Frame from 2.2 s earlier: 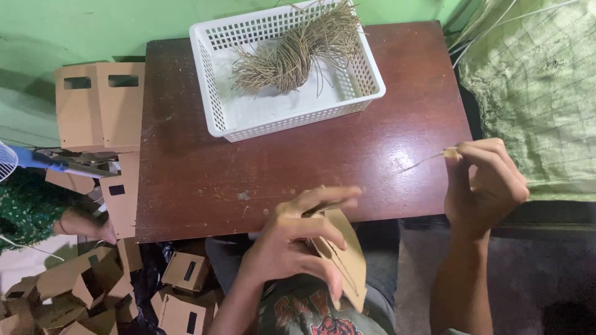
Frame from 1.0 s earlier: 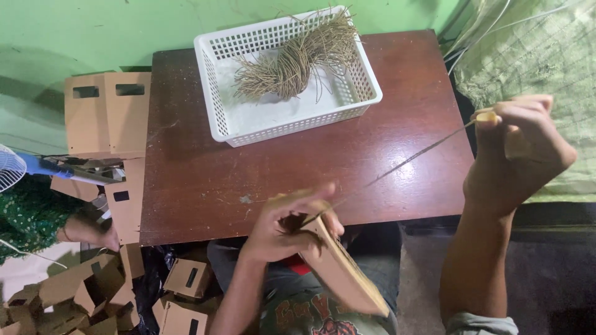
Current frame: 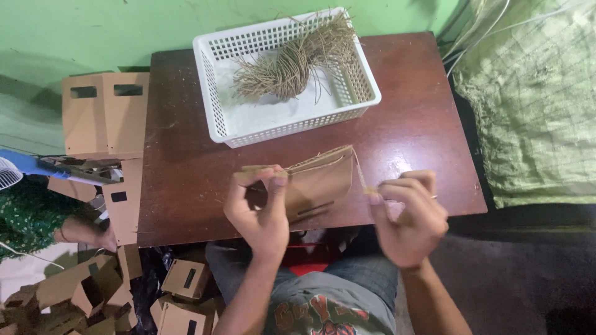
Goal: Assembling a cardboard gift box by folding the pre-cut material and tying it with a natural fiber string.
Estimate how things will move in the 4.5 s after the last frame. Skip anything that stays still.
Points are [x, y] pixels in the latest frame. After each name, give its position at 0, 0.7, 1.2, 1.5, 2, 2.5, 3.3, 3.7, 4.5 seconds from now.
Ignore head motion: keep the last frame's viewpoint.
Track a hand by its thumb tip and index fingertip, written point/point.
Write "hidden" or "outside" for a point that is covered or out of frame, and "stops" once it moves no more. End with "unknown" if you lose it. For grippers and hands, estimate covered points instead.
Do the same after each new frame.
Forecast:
brown cardboard gift box: [319, 183] [326, 176] [326, 174] [332, 176] [336, 178] [321, 172] [293, 178] [288, 175] [288, 175]
piece of natural fiber string: [357, 165] [355, 173] [354, 173] [357, 172] [363, 174] [369, 164] [337, 204] [332, 207] [318, 186]
left hand: [285, 172]/[274, 175] [316, 207]/[306, 220] [328, 216]/[322, 224] [328, 217]/[321, 226] [325, 223]/[319, 232] [309, 212]/[300, 217] [320, 244]/[298, 226] [323, 208]/[327, 207] [302, 190]/[306, 204]
right hand: [367, 191]/[370, 198] [355, 188]/[357, 193] [354, 190]/[359, 197] [358, 190]/[363, 202] [365, 198]/[375, 214] [387, 198]/[399, 213] [360, 209]/[364, 220] [350, 204]/[347, 212] [343, 181]/[338, 181]

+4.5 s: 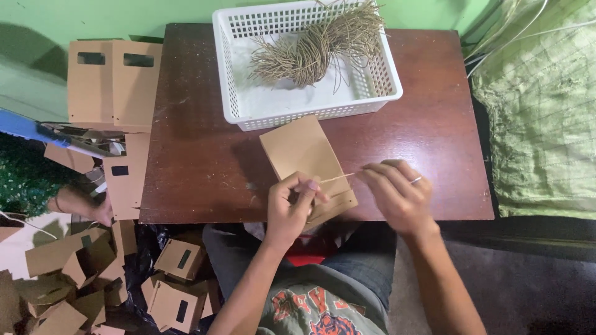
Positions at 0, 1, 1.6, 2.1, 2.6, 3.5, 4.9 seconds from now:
piece of natural fiber string: [335, 178] [331, 194] [333, 199] [338, 208] [333, 200] stops
left hand: [318, 180]/[321, 195] [330, 189]/[330, 202] [331, 203]/[332, 199] [339, 204]/[340, 206] [329, 194]/[331, 198] [324, 196]/[326, 197] [326, 198]/[324, 202]
right hand: [362, 175]/[356, 174] [331, 193]/[331, 196] [336, 198]/[334, 198] [335, 197]/[338, 204] [339, 193]/[338, 204] [336, 202]/[334, 201] [329, 203]/[329, 200]

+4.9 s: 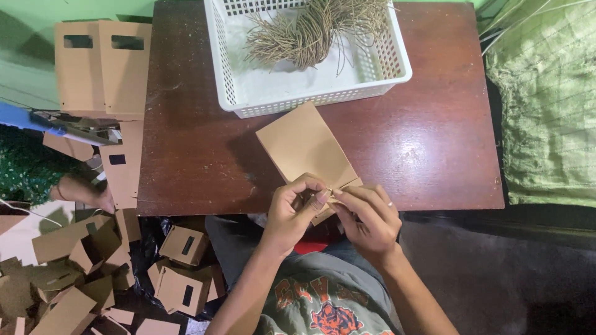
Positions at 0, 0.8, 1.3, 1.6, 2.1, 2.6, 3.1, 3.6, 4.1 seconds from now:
piece of natural fiber string: [332, 193] [332, 198] [333, 195] [335, 197] [336, 204] [329, 199] [336, 207] [338, 204] [341, 205]
left hand: [329, 191]/[328, 196] [329, 194]/[327, 206] [328, 190]/[327, 203] [332, 195]/[330, 204] [336, 202]/[333, 212] [331, 189]/[329, 208] [341, 199]/[336, 211] [344, 201]/[335, 213] [341, 196]/[337, 205]
right hand: [333, 197]/[333, 194] [346, 195]/[338, 199] [339, 198]/[351, 199] [339, 201]/[356, 203] [341, 196]/[348, 209] [331, 202]/[332, 199] [337, 205]/[342, 202] [338, 203]/[344, 207] [338, 208]/[343, 202]

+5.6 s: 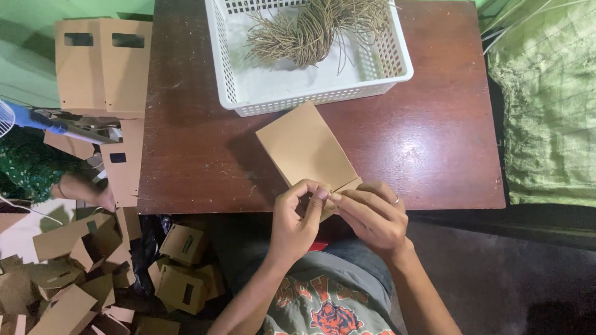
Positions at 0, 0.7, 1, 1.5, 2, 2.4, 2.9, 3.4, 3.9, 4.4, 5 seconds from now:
brown cardboard gift box: [307, 155] [307, 155] [307, 155] [311, 157] [311, 156] [311, 156] [313, 159] [310, 163] [327, 180] [338, 186] [335, 180]
piece of natural fiber string: [330, 195] [339, 195] [342, 197] [340, 199] [346, 203] [349, 203] [355, 195] [365, 183] [361, 205] [352, 176] [368, 186]
left hand: [327, 189]/[332, 202] [338, 197]/[335, 202] [337, 193]/[335, 198] [325, 188]/[331, 201] [352, 203]/[347, 209] [343, 193]/[340, 203] [353, 230]/[347, 181] [329, 209]/[342, 194] [324, 231]/[340, 221] [305, 200]/[309, 187] [340, 218]/[326, 212]
right hand: [335, 201]/[334, 200] [344, 192]/[344, 204] [353, 189]/[350, 197] [356, 193]/[351, 200] [342, 196]/[345, 223] [347, 201]/[345, 216] [381, 184]/[374, 193] [376, 167]/[371, 179] [391, 179]/[389, 202] [390, 181]/[373, 184] [404, 181]/[393, 193]

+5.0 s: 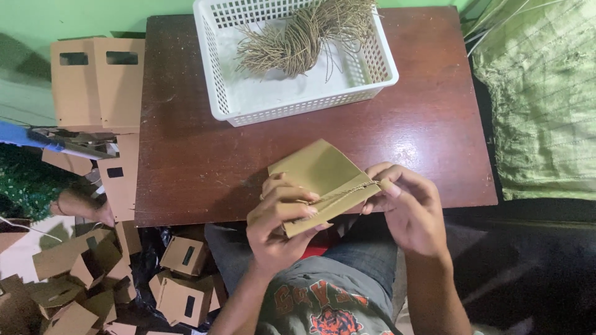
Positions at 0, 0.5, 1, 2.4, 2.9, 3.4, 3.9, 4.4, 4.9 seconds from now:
brown cardboard gift box: [322, 184] [287, 172] [282, 169] stops
piece of natural fiber string: [356, 189] [331, 190] [341, 199] [330, 214] [331, 212] [336, 213] stops
left hand: [329, 221]/[315, 216] [320, 228]/[311, 218] [342, 207]/[340, 192] [328, 202]/[331, 212] [321, 197]/[326, 206] [325, 197]/[332, 204] [323, 198]/[333, 205] [333, 204]/[341, 212] [327, 203]/[337, 211]
right hand: [389, 182]/[380, 194] [348, 185]/[346, 186] [339, 206]/[343, 186] [336, 208]/[338, 215] [339, 210]/[338, 220] [342, 205]/[341, 214] [347, 206]/[345, 218] [343, 204]/[346, 227] [341, 211]/[348, 233]

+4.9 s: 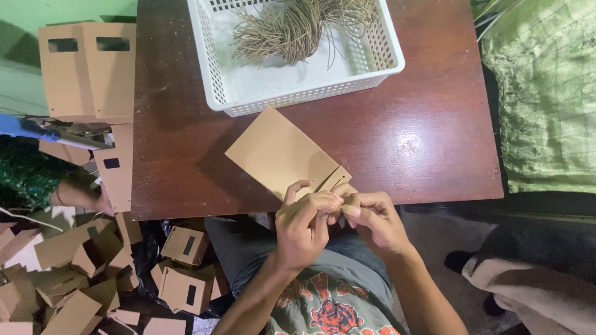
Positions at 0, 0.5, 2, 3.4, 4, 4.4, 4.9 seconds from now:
brown cardboard gift box: [285, 160] [285, 160] [290, 164] [321, 196] [335, 189] [334, 189] [329, 195]
piece of natural fiber string: [340, 206] [340, 200] [320, 236] [370, 172] [364, 181] [360, 187] [355, 197]
left hand: [328, 199]/[339, 207] [333, 201]/[340, 208] [308, 202]/[330, 189] [278, 194]/[291, 192] [309, 201]/[319, 195] [305, 200]/[317, 193] [303, 200]/[311, 185]
right hand: [344, 208]/[350, 230] [344, 207]/[349, 227] [348, 290]/[341, 286] [397, 173]/[391, 177] [360, 188]/[361, 194] [361, 186]/[360, 196] [353, 188]/[358, 200]

